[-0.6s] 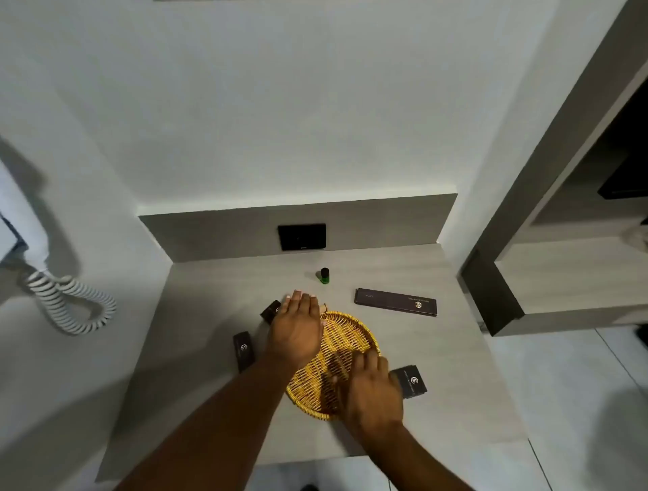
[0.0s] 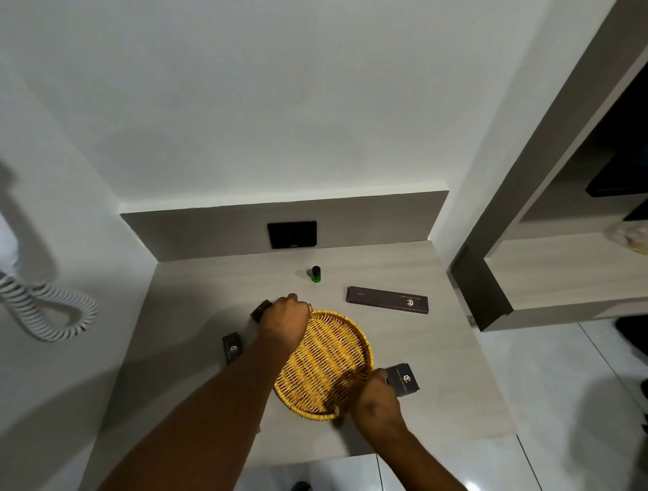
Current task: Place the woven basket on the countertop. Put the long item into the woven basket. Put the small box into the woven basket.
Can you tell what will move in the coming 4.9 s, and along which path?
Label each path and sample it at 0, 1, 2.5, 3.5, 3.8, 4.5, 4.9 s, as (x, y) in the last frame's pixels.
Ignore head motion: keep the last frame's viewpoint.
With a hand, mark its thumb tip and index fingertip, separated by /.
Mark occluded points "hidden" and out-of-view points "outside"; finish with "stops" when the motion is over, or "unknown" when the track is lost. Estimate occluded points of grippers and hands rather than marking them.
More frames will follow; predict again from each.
long narrow dark box: (233, 352) (233, 352) (243, 311) (298, 343) (297, 342) (296, 344) (295, 338)
long dark brown box: (387, 300) (387, 300) (378, 274) (346, 335) stops
left hand: (293, 317)/(299, 306) (277, 344)/(269, 356) (260, 304)/(244, 308) (314, 331)/(284, 316) (313, 330)/(285, 317) (313, 322)/(286, 321) (270, 323)/(257, 314)
right hand: (355, 401)/(371, 381) (371, 333)/(369, 331) (365, 268)/(381, 269) (341, 321)/(352, 306) (338, 322)/(356, 304) (338, 318)/(361, 294) (391, 358)/(400, 347)

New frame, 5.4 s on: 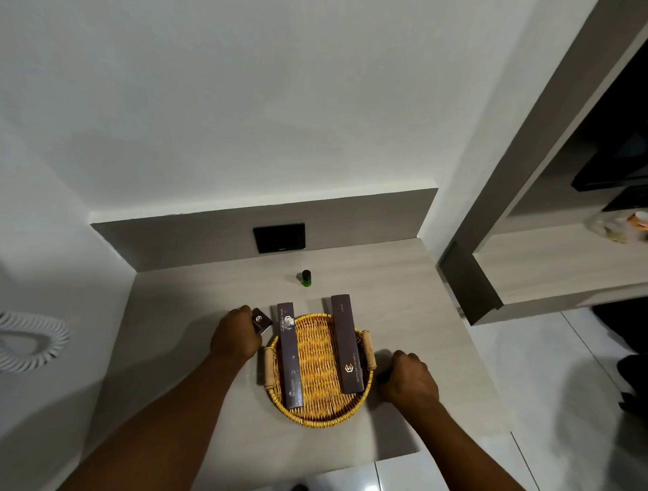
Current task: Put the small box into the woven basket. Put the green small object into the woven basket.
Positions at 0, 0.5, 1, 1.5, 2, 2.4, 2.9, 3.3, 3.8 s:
small dark brown box: (259, 321) (321, 348) (328, 387) stops
small black box: (386, 379) (349, 297) (315, 348) (315, 353) (320, 351) stops
small green bottle with black cap: (307, 278) (307, 278) (307, 278) (307, 278) (307, 278) (305, 278) (303, 307) (310, 324) (312, 324)
left hand: (257, 337)/(250, 320) (311, 369)/(306, 359) (316, 397)/(315, 391) (321, 401)/(319, 391) (318, 379)/(307, 372) (298, 379)/(293, 377) (305, 379)/(302, 374) (315, 390)/(312, 384) (313, 392)/(310, 386)
right hand: (382, 380)/(392, 365) (346, 316)/(338, 278) (320, 359)/(307, 339) (317, 362)/(306, 342) (311, 278)/(306, 258) (307, 280)/(306, 276) (304, 312)/(305, 306) (314, 331)/(310, 323) (312, 328)/(312, 323)

